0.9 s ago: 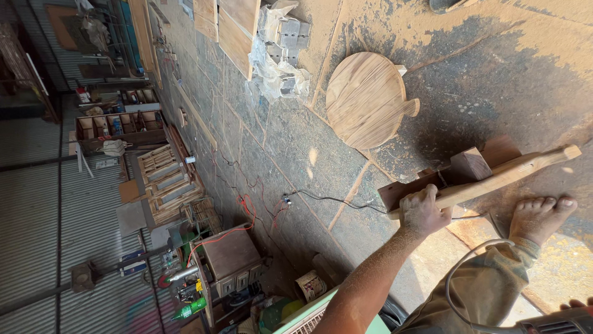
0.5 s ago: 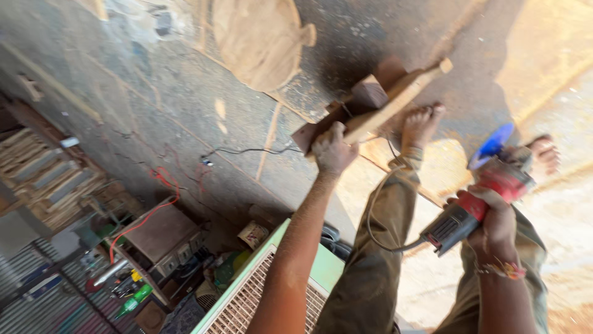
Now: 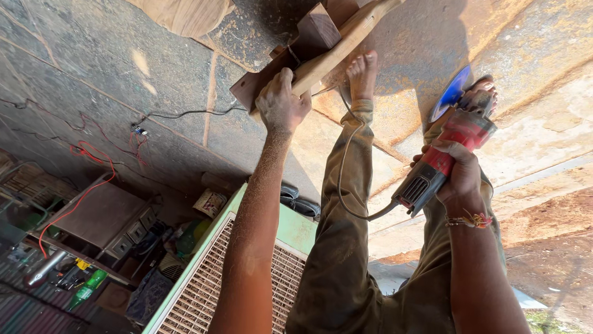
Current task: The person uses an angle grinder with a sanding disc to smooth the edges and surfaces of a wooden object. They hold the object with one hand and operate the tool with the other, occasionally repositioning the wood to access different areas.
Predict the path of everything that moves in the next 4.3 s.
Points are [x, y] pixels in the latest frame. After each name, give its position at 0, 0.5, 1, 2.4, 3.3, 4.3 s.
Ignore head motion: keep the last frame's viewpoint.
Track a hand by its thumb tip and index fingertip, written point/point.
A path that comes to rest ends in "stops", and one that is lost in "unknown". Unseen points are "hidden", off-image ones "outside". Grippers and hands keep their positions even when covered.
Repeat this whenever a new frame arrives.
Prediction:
red angle grinder with blue sanding disc: [448, 148] [451, 144] [466, 142] [348, 92] [342, 97] [461, 107]
round light wooden board with handle: [326, 58] [337, 57] [342, 48] [309, 106] [296, 114] [331, 115]
left hand: [305, 88]/[290, 78] [309, 87]/[298, 79] [315, 86]/[301, 78] [351, 139]/[331, 94] [352, 130]/[328, 89] [330, 137]/[315, 114]
right hand: [440, 144]/[434, 142] [443, 143]/[438, 140] [457, 138]/[453, 133] [359, 66]/[365, 50] [356, 67]/[362, 61] [447, 91]/[453, 92]

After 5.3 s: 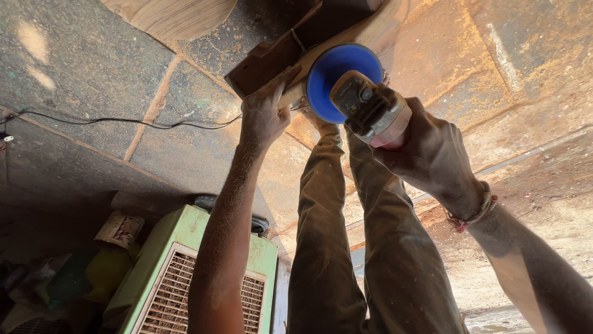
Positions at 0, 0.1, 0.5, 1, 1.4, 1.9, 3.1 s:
red angle grinder with blue sanding disc: [375, 109] [387, 105] [441, 85] [403, 94] [370, 84] [410, 59] [404, 63]
round light wooden board with handle: [324, 56] [323, 59] [327, 55] [310, 46] [300, 63] [309, 52] [305, 51]
left hand: [283, 102]/[290, 68] [282, 103]/[289, 69] [283, 101]/[286, 70] [279, 93]/[274, 63] [279, 102]/[277, 66] [276, 100]/[274, 64] [272, 100]/[271, 63]
right hand: [377, 143]/[393, 102] [380, 139]/[399, 94] [419, 104]/[429, 84] [379, 128]/[404, 85] [356, 119]/[379, 81] [394, 69]/[393, 60] [390, 62]/[385, 60]

